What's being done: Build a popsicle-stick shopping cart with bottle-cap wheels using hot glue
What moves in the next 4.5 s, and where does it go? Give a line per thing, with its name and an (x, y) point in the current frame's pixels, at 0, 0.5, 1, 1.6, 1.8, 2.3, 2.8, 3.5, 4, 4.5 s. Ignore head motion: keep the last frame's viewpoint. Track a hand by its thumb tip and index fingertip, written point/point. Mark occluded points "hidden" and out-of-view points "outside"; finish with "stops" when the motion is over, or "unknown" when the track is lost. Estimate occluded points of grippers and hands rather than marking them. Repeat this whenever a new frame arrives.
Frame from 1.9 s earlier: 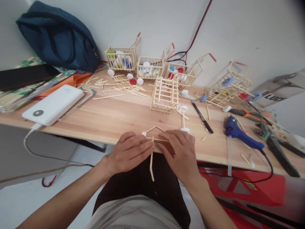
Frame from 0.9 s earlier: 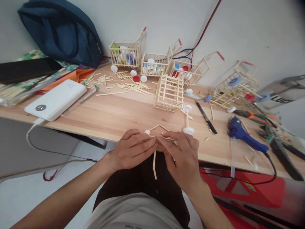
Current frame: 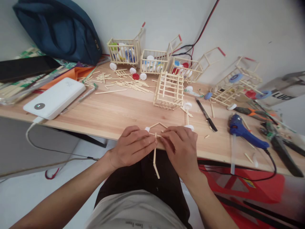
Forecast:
stick axle with white cap wheels and attached strut: (157, 135) (157, 136) (157, 136) (158, 126) (161, 119) (158, 118) stops
left hand: (151, 143)/(156, 144) (150, 142)/(156, 142) (150, 144)/(157, 143) (154, 130)/(159, 127) (156, 117)/(159, 119) (153, 117)/(156, 117) (151, 117)/(153, 117) (150, 118)/(153, 118) (153, 114)/(157, 116) (151, 108)/(156, 111)
right hand: (163, 136)/(163, 138) (163, 136)/(163, 138) (163, 137)/(163, 138) (164, 127)/(163, 130) (165, 120)/(164, 122) (164, 118)/(164, 122) (162, 118)/(162, 121) stops

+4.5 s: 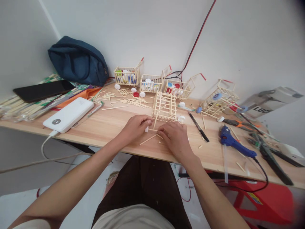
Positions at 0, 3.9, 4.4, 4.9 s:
V-shaped wooden stick piece: (156, 135) (157, 133) (165, 133) (169, 137)
left hand: (150, 122)/(154, 125) (144, 140)/(145, 140) (149, 142)/(150, 141) (150, 144)/(152, 145)

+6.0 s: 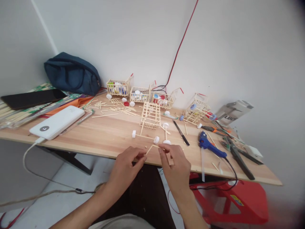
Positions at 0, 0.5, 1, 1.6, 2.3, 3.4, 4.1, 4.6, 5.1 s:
V-shaped wooden stick piece: (152, 146) (145, 141) (149, 140) (145, 138) (148, 140) (148, 125) stops
blue hot glue gun: (206, 142) (206, 142) (206, 142) (206, 142) (206, 142) (206, 142) (208, 142) (210, 143) (213, 142)
left hand: (143, 157)/(146, 156) (145, 149)/(143, 151) (151, 147)/(148, 152) (149, 146)/(146, 152) (150, 147)/(147, 151) (147, 130)/(148, 132) stops
right hand: (162, 150)/(159, 147) (191, 149)/(189, 142) (205, 146)/(201, 146) (214, 153)/(214, 156) (193, 146)/(192, 146) (199, 147)/(208, 151) (218, 150)/(221, 146) (212, 147)/(215, 143) unknown

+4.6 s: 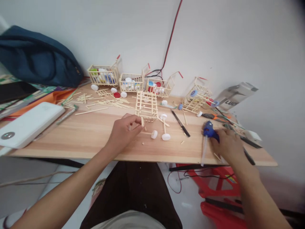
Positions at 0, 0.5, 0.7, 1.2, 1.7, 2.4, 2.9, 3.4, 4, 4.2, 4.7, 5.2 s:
stick axle with white cap wheels and attached strut: (145, 133) (145, 133) (145, 133) (145, 133) (145, 133) (145, 133) (145, 133) (145, 133) (140, 133) (140, 133) (140, 132) (139, 136)
V-shaped wooden stick piece: (142, 120) (142, 118) (145, 119) (147, 120) (146, 121) (143, 118) (133, 120) (117, 117) stops
blue hot glue gun: (210, 132) (216, 133) (221, 135) (177, 137) (172, 136) (168, 139) (167, 131) (173, 131) (176, 136) (175, 138) (172, 137) (168, 139)
left hand: (140, 127)/(142, 127) (140, 125)/(141, 126) (142, 126)/(143, 127) (143, 127)/(144, 129) (143, 128)/(143, 130) (141, 125)/(141, 126) (132, 129)/(132, 131) (112, 129)/(111, 129) (135, 133)/(134, 128) (132, 132)/(132, 133) stops

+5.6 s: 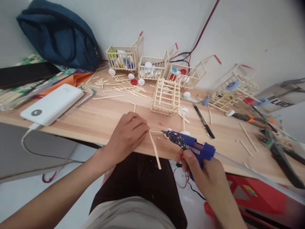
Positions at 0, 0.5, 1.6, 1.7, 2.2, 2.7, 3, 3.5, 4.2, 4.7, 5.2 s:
blue hot glue gun: (193, 146) (186, 150) (188, 158) (186, 158) (183, 157) (182, 156) (181, 156) (181, 157) (182, 156) stops
left hand: (146, 131)/(149, 132) (144, 134)/(149, 135) (144, 137)/(148, 135) (144, 138)/(148, 135) (145, 138)/(147, 136) stops
right hand: (184, 151)/(180, 160) (179, 155)/(175, 160) (179, 164)/(176, 159) (178, 164)/(176, 158) (175, 162)/(173, 163) (173, 161)/(173, 160) (172, 160)/(174, 160) (172, 161)/(174, 160) (172, 161)/(175, 159) (172, 160)/(177, 156) (173, 161)/(178, 159)

